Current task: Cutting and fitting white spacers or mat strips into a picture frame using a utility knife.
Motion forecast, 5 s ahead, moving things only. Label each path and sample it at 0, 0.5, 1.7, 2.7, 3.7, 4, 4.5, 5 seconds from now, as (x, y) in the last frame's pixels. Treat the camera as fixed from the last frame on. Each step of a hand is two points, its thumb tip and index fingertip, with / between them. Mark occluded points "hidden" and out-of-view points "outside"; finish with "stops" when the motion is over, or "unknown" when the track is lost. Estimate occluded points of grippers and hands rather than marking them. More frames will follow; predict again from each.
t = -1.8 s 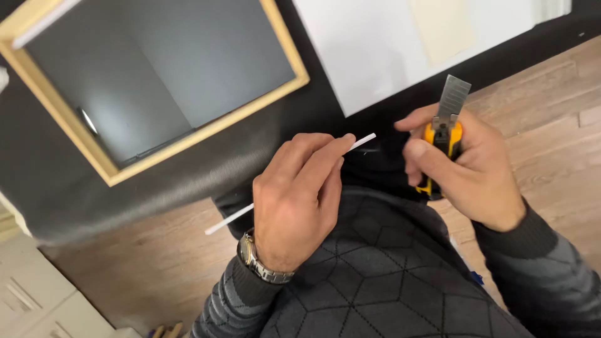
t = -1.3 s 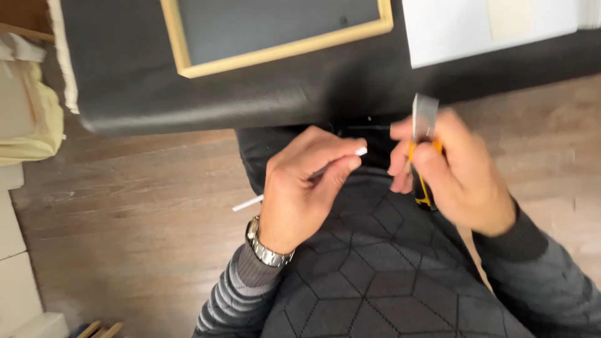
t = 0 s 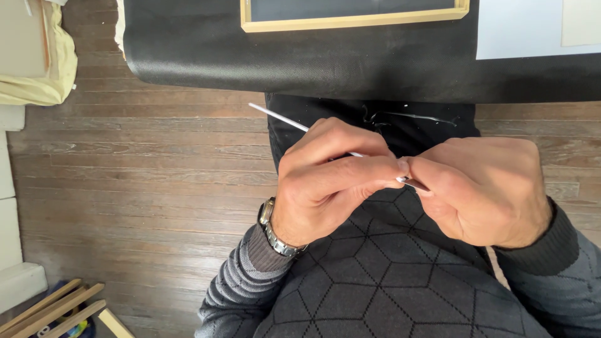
yellow and black utility knife: (420, 186) (423, 187) (436, 158) (417, 151) (416, 154) (416, 156) (415, 159) (454, 149)
shorter white spacer strip: (315, 132) (306, 135) (373, 131) (372, 126) (373, 128) (373, 130) (375, 136) (370, 130)
left hand: (398, 184)/(401, 169) (400, 186)/(405, 175) (369, 138)/(370, 134) (365, 132)/(367, 131) (368, 134)/(367, 136) (369, 137)/(366, 134) (367, 145)/(367, 138) (366, 140)/(368, 129)
right hand: (411, 173)/(413, 161) (408, 172)/(419, 162) (427, 169)/(436, 134) (421, 167)/(420, 126) (420, 175)/(417, 133) (419, 177)/(416, 134) (418, 178)/(416, 136) (441, 156)/(454, 126)

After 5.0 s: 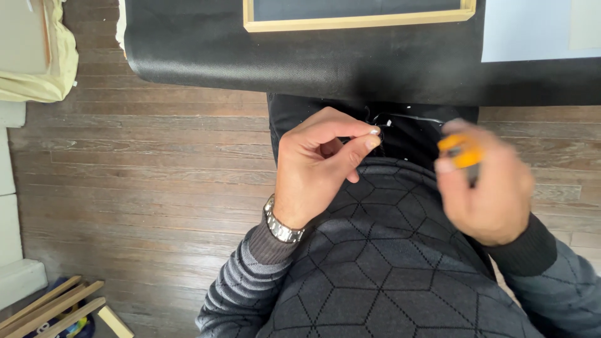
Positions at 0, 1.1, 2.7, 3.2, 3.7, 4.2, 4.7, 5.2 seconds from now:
yellow and black utility knife: (460, 153) outside stops
shorter white spacer strip: (375, 131) (301, 79) hidden hidden (378, 86) (381, 101) (386, 113) (376, 133)
left hand: (371, 141)/(373, 131) (182, 39)/(190, 29) (228, 10)/(225, 2) (274, 24)/outside (322, 58)/(320, 29) (307, 80)/(303, 67) (267, 109)/(269, 97) (294, 138)/(293, 130)
right hand: (446, 159)/(459, 129) (429, 131)/(417, 109) unknown

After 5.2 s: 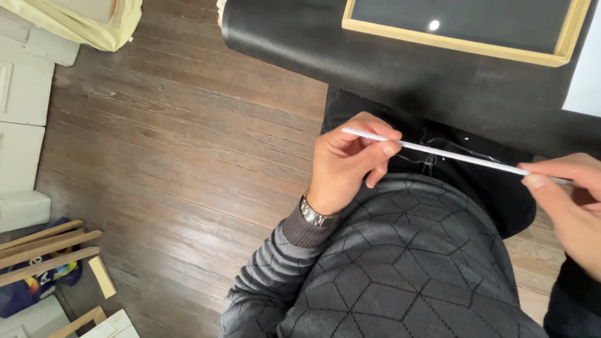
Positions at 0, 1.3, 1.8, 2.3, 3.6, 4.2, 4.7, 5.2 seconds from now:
shorter white spacer strip: (455, 157) (423, 157) (423, 153) (407, 155) (389, 124) (382, 119) (397, 122) (397, 121)
left hand: (390, 142)/(392, 135) (386, 141)/(385, 125) (322, 133)/(324, 120) (443, 179)/(449, 167) (358, 101)/(372, 100) (274, 86)/(294, 84) (295, 88)/(314, 86) (297, 88)/(315, 87)
right hand: (535, 174)/(528, 170) (499, 181)/(489, 177) (502, 177)/(489, 174) (483, 176)/(472, 176) (405, 146)/(405, 137) (505, 180)/(503, 147) (498, 160)/(515, 139) (499, 161)/(514, 139)

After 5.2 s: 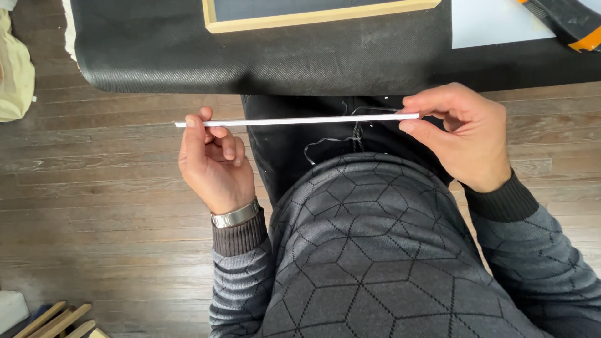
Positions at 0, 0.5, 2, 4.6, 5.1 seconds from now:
shorter white spacer strip: (297, 120) (292, 123) (296, 137) hidden hidden
left hand: (184, 121)/(206, 112) (179, 123)/(202, 115) (250, 135)/(254, 140) (179, 28)/(150, 6) (214, 19)/outside
right hand: (405, 126)/(410, 102) (400, 128)/(404, 116) (377, 149)/(391, 124) unknown

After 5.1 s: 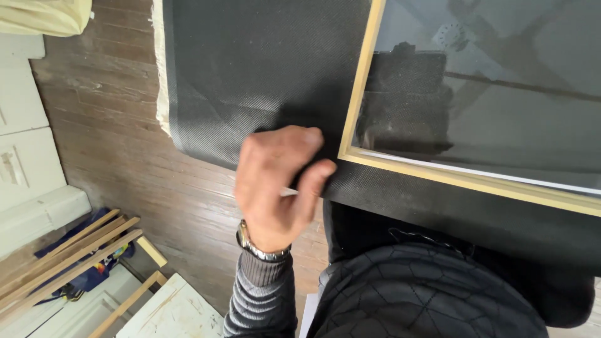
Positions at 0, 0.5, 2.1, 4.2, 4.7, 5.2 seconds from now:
shorter white spacer strip: hidden (501, 168) hidden (386, 266) stops
left hand: (327, 153)/(306, 132) (347, 147)/(356, 136) outside unknown

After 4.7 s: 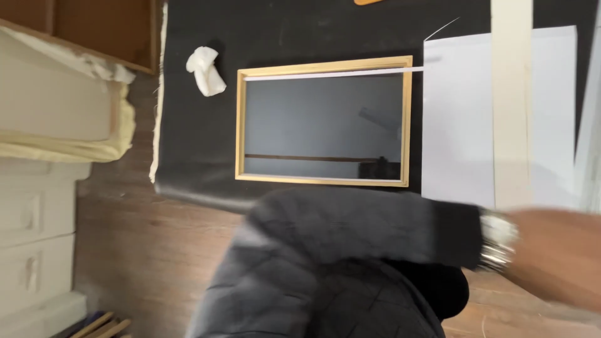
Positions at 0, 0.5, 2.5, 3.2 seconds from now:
yellow and black utility knife: hidden (524, 104) hidden (496, 88)
longer white spacer strip: (333, 74) (333, 74) (340, 59) (341, 47)

